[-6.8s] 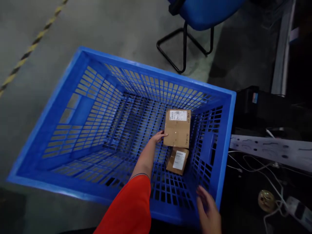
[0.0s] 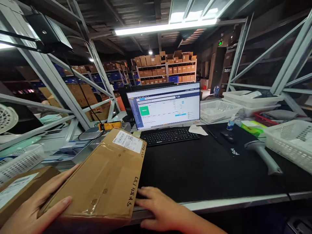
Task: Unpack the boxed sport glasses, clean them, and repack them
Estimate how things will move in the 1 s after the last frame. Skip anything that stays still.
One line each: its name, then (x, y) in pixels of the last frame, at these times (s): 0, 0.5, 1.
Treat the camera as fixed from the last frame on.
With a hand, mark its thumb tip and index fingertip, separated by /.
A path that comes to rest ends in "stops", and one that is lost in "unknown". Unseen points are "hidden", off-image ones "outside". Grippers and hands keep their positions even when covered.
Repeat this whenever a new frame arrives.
large taped cardboard box: (100, 182) (111, 183) (127, 184)
gray handheld barcode scanner: (262, 154) (236, 151) (203, 147)
left hand: (70, 192)/(75, 167) (87, 191)/(89, 166) (102, 207)/(111, 173)

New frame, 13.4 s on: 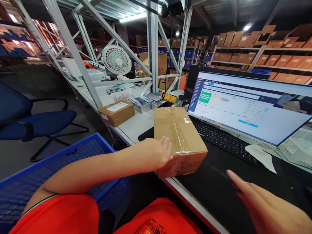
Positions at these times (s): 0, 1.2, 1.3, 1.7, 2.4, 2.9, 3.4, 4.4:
large taped cardboard box: (178, 141) (152, 140) (150, 138) (150, 139) (164, 130) (171, 126) (174, 124) (173, 126)
black utility knife: hidden (248, 129) (224, 119) (186, 108) (198, 152) (213, 134) (201, 137) (212, 128)
left hand: (170, 156)/(171, 144) (123, 139)/(138, 136) (117, 136)/(132, 131) (117, 132)/(128, 126) (146, 103)/(146, 105) (186, 139)/(179, 129) (188, 136)/(184, 132) (181, 138)/(178, 136)
right hand: (244, 201)/(225, 175) (243, 134)/(240, 137) (220, 121)/(218, 125) (183, 109)/(184, 114) (192, 162)/(185, 151) (207, 139)/(201, 139) (210, 142)/(201, 135) (222, 134)/(213, 126)

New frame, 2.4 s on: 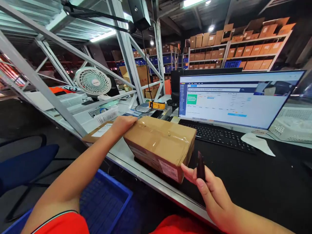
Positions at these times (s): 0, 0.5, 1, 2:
large taped cardboard box: (160, 146) (166, 141) (168, 139) (168, 142)
black utility knife: (200, 169) (210, 139) (200, 145) (207, 132)
left hand: (135, 120)/(136, 122) (185, 152)/(175, 142) (186, 148)/(181, 144) (179, 154)/(176, 151)
right hand: (198, 178)/(187, 167) (206, 144)/(200, 145) (210, 147)/(199, 141) (219, 134)/(207, 128)

